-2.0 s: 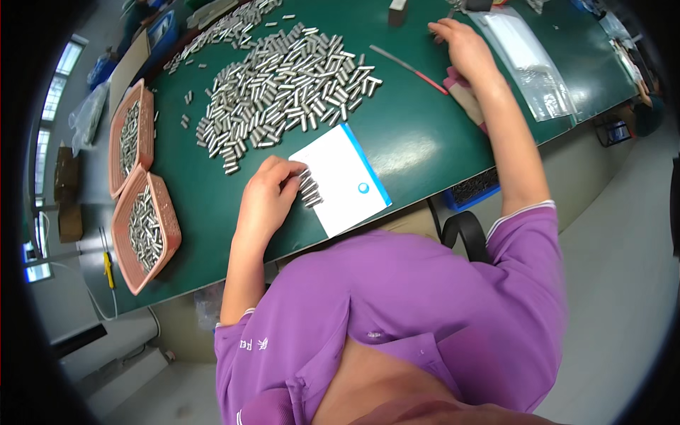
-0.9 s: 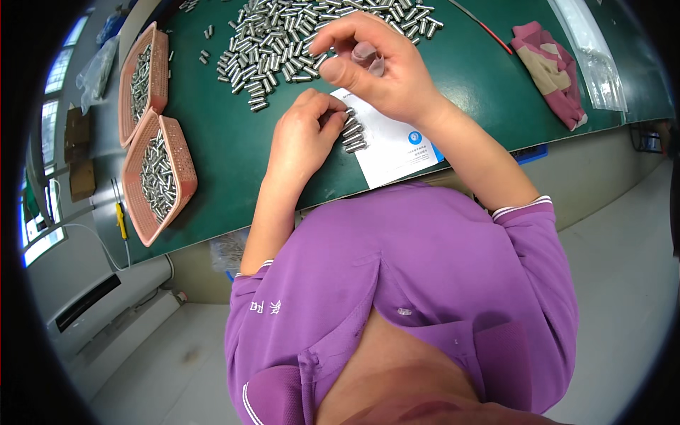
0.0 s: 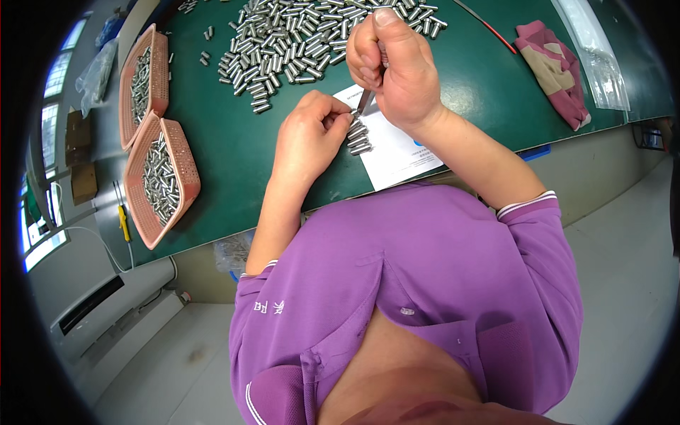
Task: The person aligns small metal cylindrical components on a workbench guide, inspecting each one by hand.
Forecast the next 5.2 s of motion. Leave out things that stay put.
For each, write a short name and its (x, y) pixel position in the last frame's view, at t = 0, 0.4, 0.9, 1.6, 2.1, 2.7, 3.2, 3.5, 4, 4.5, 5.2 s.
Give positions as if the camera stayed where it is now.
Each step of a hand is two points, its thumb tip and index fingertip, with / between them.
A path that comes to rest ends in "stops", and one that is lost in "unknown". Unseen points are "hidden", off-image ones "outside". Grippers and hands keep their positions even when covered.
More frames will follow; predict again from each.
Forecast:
metal blade with pink wrapped handle: (369, 90) (359, 98) (380, 90) (373, 97) (380, 97) (377, 107) (380, 107) (386, 119) (382, 121) (391, 128) (382, 135)
left hand: (348, 118)/(342, 114) (349, 116)/(342, 116) (346, 125)/(351, 106) (351, 125)/(351, 106) (354, 130)/(357, 108) (353, 129)/(353, 106) (354, 136)/(360, 107) (354, 136)/(360, 107) (358, 137)/(363, 114) (358, 148)/(361, 115) (360, 146)/(353, 125)
right hand: (379, 11)/(372, 62) (354, 19)/(352, 65) (387, 8)/(368, 64) (379, 18)/(372, 69) (383, 17)/(376, 69) (392, 27)/(381, 76) (387, 30)/(382, 75) (408, 41)/(397, 93) (404, 43)/(393, 90) (435, 49)/(412, 100) (424, 59)/(397, 110)

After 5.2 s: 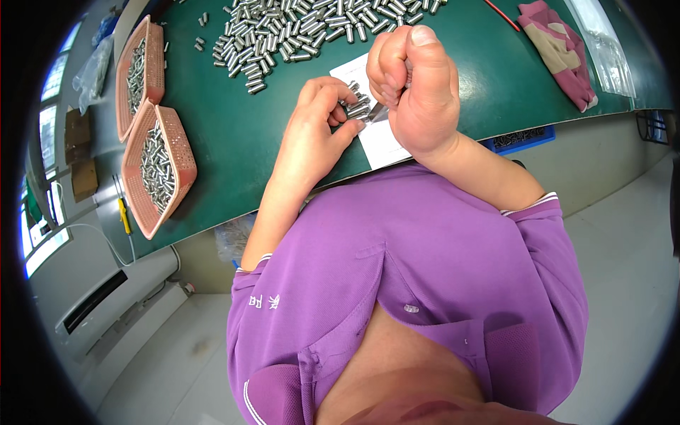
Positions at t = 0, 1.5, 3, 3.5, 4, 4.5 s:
metal blade with pink wrapped handle: (380, 108) (453, 38) stops
small bunch of metal cylinders: (358, 104) (356, 113) (337, 150) (327, 135) (322, 135) (314, 137)
left hand: (359, 125)/(352, 103) (358, 138)/(343, 102) (341, 164)/(328, 141) (326, 153)/(311, 116) (322, 153)/(301, 105) (311, 163)/(275, 108)
right hand: (423, 26)/(396, 80) (378, 117)/(369, 94) (362, 154)/(344, 137) (353, 144)/(330, 114) (343, 145)/(327, 121) (350, 144)/(334, 117)

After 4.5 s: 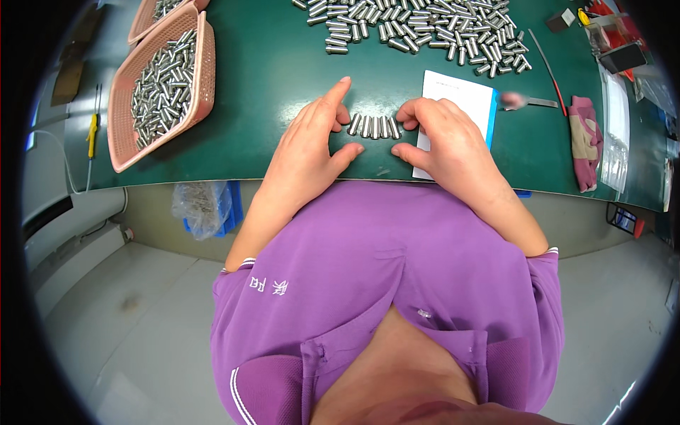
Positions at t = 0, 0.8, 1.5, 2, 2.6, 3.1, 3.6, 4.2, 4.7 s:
white card with blue stripe: (461, 108) (458, 118) (634, 99) (583, 73) stops
small bunch of metal cylinders: (374, 126) (354, 125) (360, 124) (365, 125) (394, 124) (397, 125) (391, 125) (394, 128) (397, 127)
left hand: (353, 150)/(351, 80) (350, 150)/(355, 103) (364, 141)/(361, 103) (345, 145)/(353, 100) (379, 141)/(383, 107) (382, 141)/(384, 107) (360, 139)/(381, 83) (364, 140)/(383, 81) (367, 142)/(382, 79)
right hand: (404, 148)/(407, 118) (436, 183)/(417, 149) unknown

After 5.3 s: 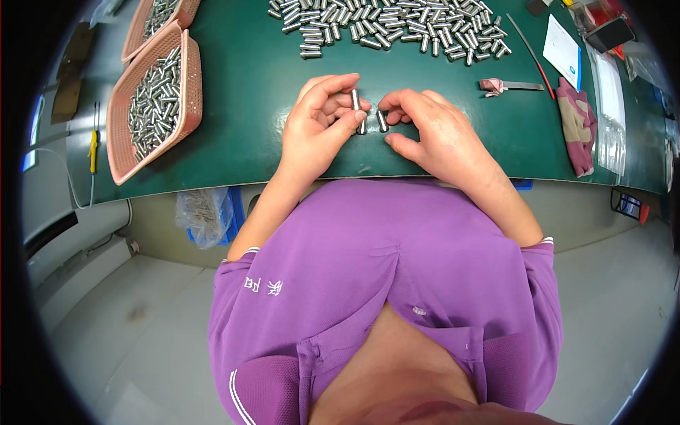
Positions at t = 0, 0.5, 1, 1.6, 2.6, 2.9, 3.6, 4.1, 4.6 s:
thin flat file with red handle: (533, 55) (533, 55) (534, 29) (439, 73) (366, 90) (362, 92) (401, 81) (418, 73) (395, 74)
single metal cylinder: (356, 100) (371, 115) (373, 104) (369, 100) (362, 92) stops
left hand: (362, 116)/(357, 78) (371, 125)/(381, 102) (371, 119)/(371, 77) (372, 116)/(366, 83) (370, 106)/(362, 82) stops
right hand: (395, 139)/(392, 111) (504, 68)/(506, 57) (547, 52)/(550, 52) (459, 84)/(455, 86) (396, 90)/(401, 90) (391, 92)/(396, 91) (429, 81)/(431, 81) (439, 77)/(443, 78) (422, 76)/(425, 76)

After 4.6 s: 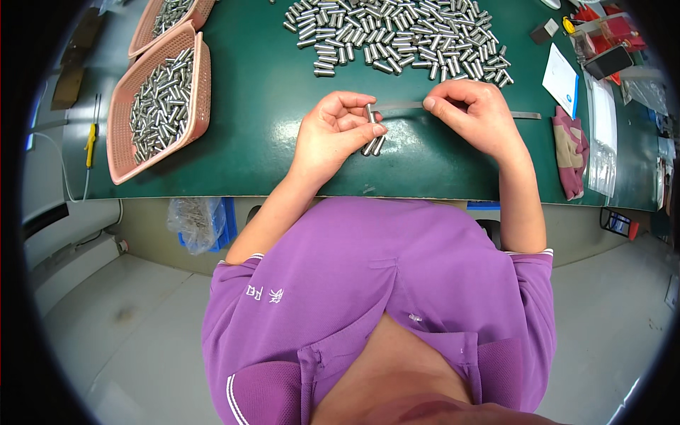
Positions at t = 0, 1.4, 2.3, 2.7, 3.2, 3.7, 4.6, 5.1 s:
thin flat file with red handle: (411, 105) (426, 103) (384, 110) (425, 92) (364, 106) (393, 97) (391, 94) (408, 84)
single metal cylinder: (371, 114) (365, 108) (366, 107) (360, 100) (361, 100) (356, 98) (361, 103) (356, 97)
left hand: (375, 128)/(369, 101) (372, 122)/(365, 97) (373, 121)/(366, 98) (363, 111)/(360, 86) (365, 113)/(362, 89) (360, 111)/(356, 89) (360, 112)/(361, 91) (356, 105)/(357, 85)
right hand: (429, 103)/(431, 102) (443, 101)/(444, 101) (402, 108)/(404, 106) (441, 93)/(442, 92) (387, 104)/(391, 102) (409, 93)/(411, 92) (403, 92)/(403, 91) (424, 85)/(425, 85)

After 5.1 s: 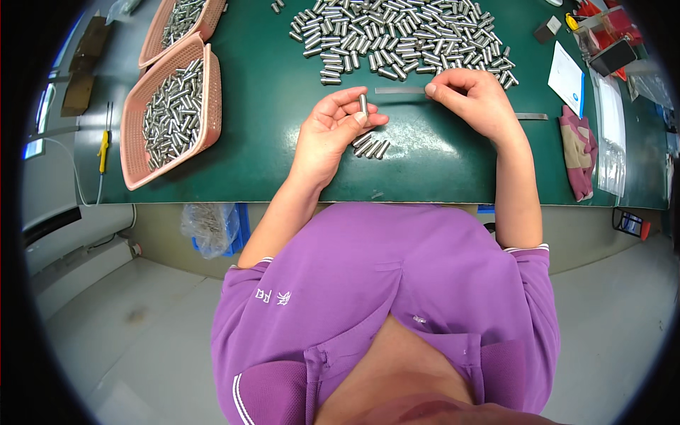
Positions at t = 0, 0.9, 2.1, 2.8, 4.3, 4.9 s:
thin flat file with red handle: (413, 90) (408, 89) (385, 102) (378, 106) (370, 109) (401, 93)
right hand: (430, 91)/(431, 90) (424, 90)/(426, 90) (403, 99)/(406, 98) (401, 103)/(405, 102) (392, 105)/(394, 101) (417, 91)/(419, 90)

